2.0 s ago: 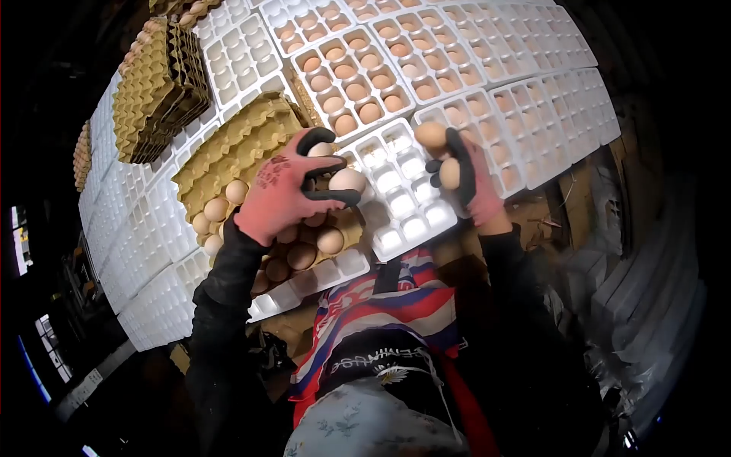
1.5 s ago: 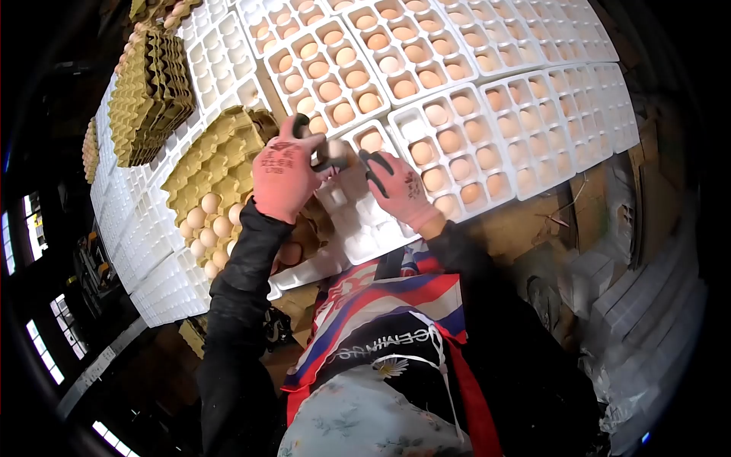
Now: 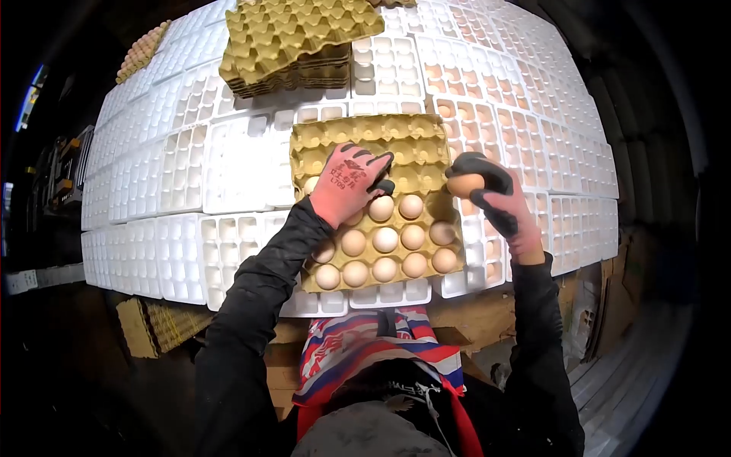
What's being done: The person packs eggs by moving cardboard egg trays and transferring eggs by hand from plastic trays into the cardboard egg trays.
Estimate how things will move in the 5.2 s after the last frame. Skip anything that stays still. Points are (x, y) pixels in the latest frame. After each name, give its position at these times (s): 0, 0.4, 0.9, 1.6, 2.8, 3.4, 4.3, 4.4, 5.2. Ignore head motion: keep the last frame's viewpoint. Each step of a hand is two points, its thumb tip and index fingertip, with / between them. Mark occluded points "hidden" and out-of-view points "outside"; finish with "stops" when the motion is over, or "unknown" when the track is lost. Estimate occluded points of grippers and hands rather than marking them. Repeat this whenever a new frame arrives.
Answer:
stack of empty cardboard egg trays: (295, 48) (295, 48) (295, 48) (295, 48) (295, 48) (183, 63) (103, 213) (101, 213) (112, 223)
handful of eggs: (465, 185) (418, 190) (367, 137) (404, 68) hidden hidden hidden hidden hidden
handful of eggs: (313, 186) (314, 186) (313, 219) hidden hidden hidden hidden hidden hidden
left hand: (376, 188)/(387, 155) (307, 186)/(303, 156) (307, 239)/(314, 204) (362, 81)/(366, 79) (198, 48)/(207, 50) (121, 153)/(132, 140) (101, 271)/(103, 263) (104, 269)/(107, 261) (158, 365)/(164, 361)
right hand: (475, 197)/(461, 166) (426, 195)/(420, 169) (380, 123)/(374, 127) (403, 61)/(401, 49) (358, 14)/(364, 16) (281, 40)/(273, 12) (82, 194)/(86, 191) (73, 194)/(77, 192) (115, 330)/(114, 325)

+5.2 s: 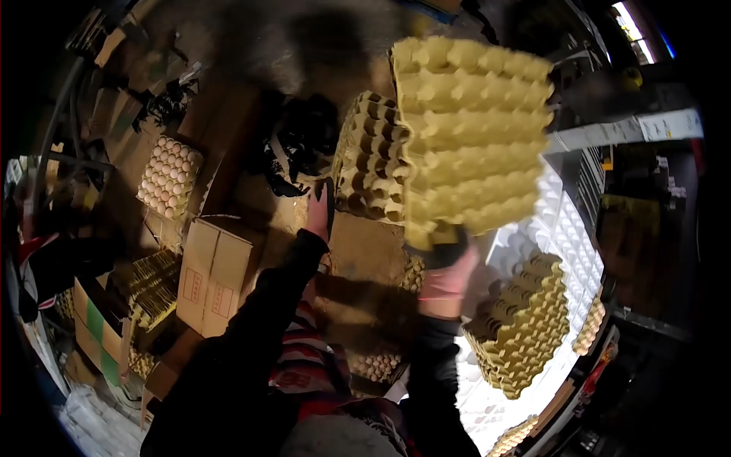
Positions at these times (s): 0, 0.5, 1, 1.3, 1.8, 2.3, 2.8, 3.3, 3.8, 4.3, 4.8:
stack of empty cardboard egg trays: (520, 323) (520, 323) (520, 323) (520, 323) (534, 330) (538, 329) (548, 334) (531, 317) stops
bundle of empty cardboard egg trays: (471, 137) (413, 159) (408, 154) (411, 160) (411, 160) (411, 160) (411, 160) (411, 160) (411, 160) hidden hidden
bundle of empty cardboard egg trays: hidden hidden hidden hidden hidden hidden hidden (561, 343) (518, 183) (423, 154) (412, 145)
left hand: (322, 185)/(320, 180) (359, 191)/(342, 175) (338, 169)/(337, 166) (427, 214)/(425, 201) (509, 341)/(511, 313) (517, 343)/(521, 317) (509, 345)/(518, 318) (512, 371)/(523, 339) (479, 241)/(451, 178) (373, 161)/(368, 120) (361, 145)/(356, 134)
right hand: (446, 224)/(450, 216) (396, 225)/(392, 215) (381, 197)/(368, 208) (453, 314)/(470, 291) (543, 380)/(541, 373) (540, 372)/(536, 366) (539, 384)/(543, 376) (556, 398)/(557, 389) (491, 259)/(493, 249) (457, 219)/(452, 228) (439, 190)/(434, 192)

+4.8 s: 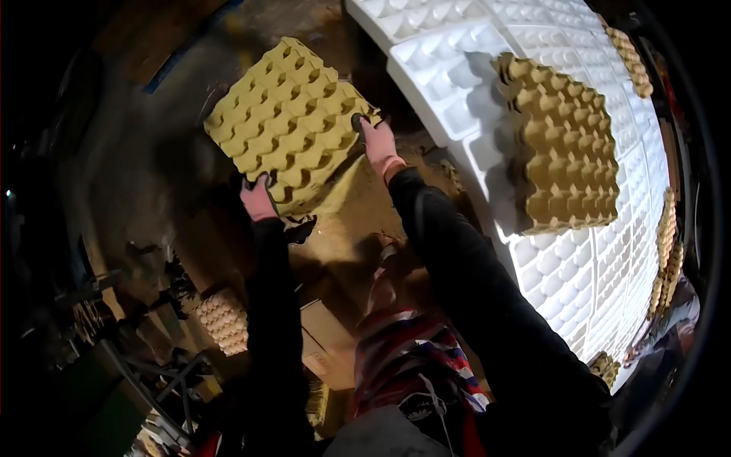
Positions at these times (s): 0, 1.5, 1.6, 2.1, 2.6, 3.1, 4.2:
handful of eggs: hidden hidden hidden (587, 411) (600, 407) (581, 420) (639, 313)
handful of eggs: hidden hidden hidden (587, 417) (574, 433) (590, 433) hidden
left hand: (264, 176)/(255, 172) (357, 285)/(344, 275) (444, 300)/(437, 283) (577, 414)/(598, 403) (603, 407)/(607, 396) (575, 425)/(586, 414) (635, 319)/(638, 316)
right hand: (353, 121)/(360, 123) (488, 403)/(496, 377) (543, 429)/(555, 406) (580, 422)/(591, 414) (565, 441)/(576, 434) (582, 441)/(587, 434) (632, 326)/(639, 319)

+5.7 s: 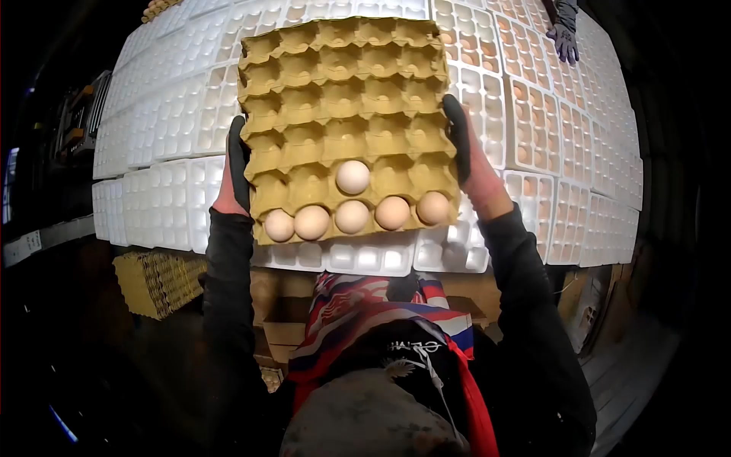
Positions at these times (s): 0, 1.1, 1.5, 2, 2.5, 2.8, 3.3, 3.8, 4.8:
yellow cardboard egg tray: (346, 128) (313, 117) (313, 117) (313, 117) (313, 117) (309, 132) (186, 186) (174, 180) (174, 180)
handful of eggs: (432, 208) (347, 168) (318, 159) (486, 99) hidden hidden hidden hidden hidden
pair of pale eggs: (294, 224) (249, 200) (272, 189) (457, 90) hidden hidden hidden hidden hidden
handful of eggs: hidden hidden hidden hidden hidden hidden (364, 61) (333, 52) (479, 154)
handful of eggs: hidden hidden hidden hidden hidden hidden (312, 74) (290, 58) (344, 73)
left hand: (268, 155)/(237, 115) (244, 214)/(239, 179) (267, 218)/(273, 179) (446, 112)/(467, 91) (491, 68)/(502, 46) (237, 150)/(215, 145) (144, 211)/(132, 207) (288, 65)/(295, 47) (337, 101)/(351, 70)
right hand: (440, 139)/(442, 96) (341, 186)/(334, 130) (317, 193)/(318, 185) (481, 109)/(492, 96) (510, 82)/(522, 71) (365, 144)/(392, 115) (366, 60)/(357, 42) (329, 48)/(322, 32) (469, 165)/(485, 150)

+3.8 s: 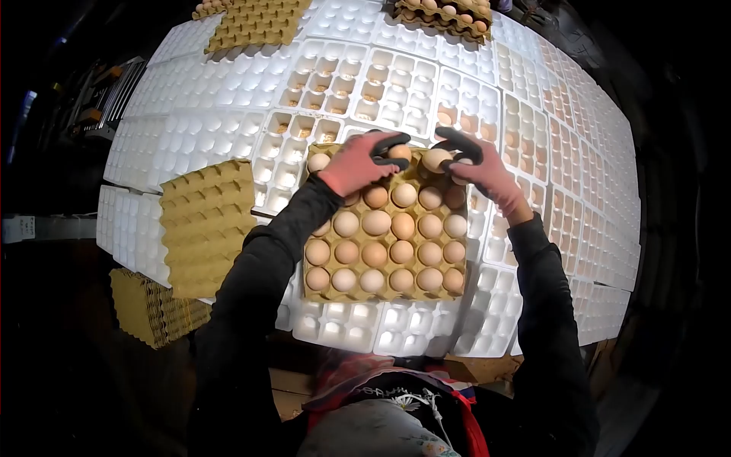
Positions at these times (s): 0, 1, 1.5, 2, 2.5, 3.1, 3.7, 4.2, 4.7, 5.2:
handful of eggs: (443, 163) (521, 263) (530, 258) hidden hidden hidden hidden hidden hidden hidden
handful of eggs: (397, 153) (467, 207) (541, 238) hidden hidden hidden hidden hidden hidden hidden
handful of eggs: hidden (461, 198) (461, 198) (470, 203) (509, 250) (530, 320) (512, 305) hidden hidden hidden
handful of eggs: hidden hidden hidden (437, 196) (431, 226) (440, 247) (490, 302) hidden hidden hidden
handful of eggs: hidden hidden hidden hidden hidden hidden hidden (449, 212) (406, 194) (374, 178)
pair of pale eggs: hidden hidden hidden hidden hidden hidden hidden (332, 192) (332, 192) (341, 176)
left hand: (395, 162)/(400, 138) (456, 236)/(470, 202) (536, 240)/(546, 225) (428, 209)/(444, 175) (434, 241)/(425, 217) (434, 268)/(444, 247) (476, 319)/(493, 303) (487, 296)/(495, 258) (310, 186)/(306, 176) (335, 199)/(345, 169)
right hand: (450, 165)/(435, 135) (513, 275)/(526, 260) (554, 241)/(563, 230) (476, 211)/(475, 185) (515, 255)/(501, 223) (537, 318)/(526, 302) (525, 286)/(533, 274) (525, 286)/(532, 264) (416, 205)/(409, 181) (382, 201)/(383, 178)

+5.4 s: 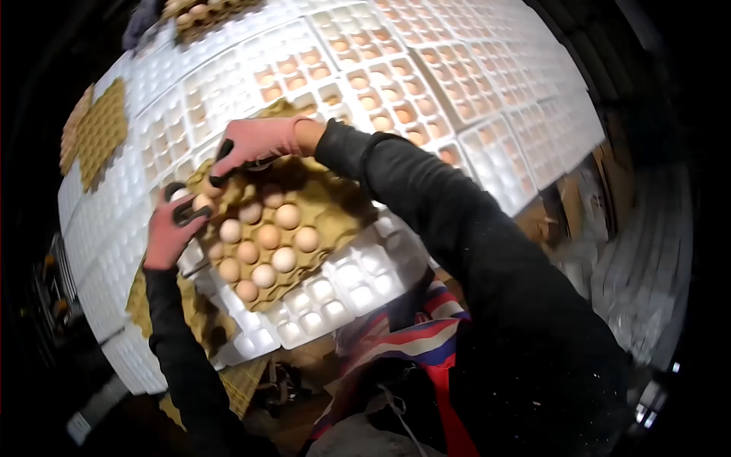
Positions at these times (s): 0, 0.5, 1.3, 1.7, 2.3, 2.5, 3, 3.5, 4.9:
handful of eggs: (217, 181) (506, 184) hidden hidden hidden hidden hidden hidden hidden
pair of pale eggs: (193, 201) (489, 168) hidden hidden hidden hidden hidden hidden hidden
handful of eggs: hidden hidden hidden (266, 196) (270, 219) (213, 226) (478, 186) hidden hidden
handful of eggs: hidden hidden hidden (248, 210) (213, 247) (175, 253) (236, 279) (437, 237) hidden
handful of eggs: hidden hidden hidden hidden hidden hidden hidden (320, 234) (273, 236)
left hand: (203, 216)/(195, 193) (500, 186)/(494, 162) (518, 199)/(527, 176) (256, 227)/(232, 184) (217, 257)/(200, 232) (196, 266)/(182, 235) (231, 291)/(223, 254) (434, 262)/(439, 239) (250, 310)/(230, 280)
right hand: (216, 179)/(226, 177) (510, 201)/(508, 181) (543, 158)/(541, 142) (272, 205)/(264, 190) (279, 227)/(251, 193) (225, 237)/(208, 223) (499, 175)/(470, 172) (489, 238)/(487, 221) (269, 238)/(253, 218)

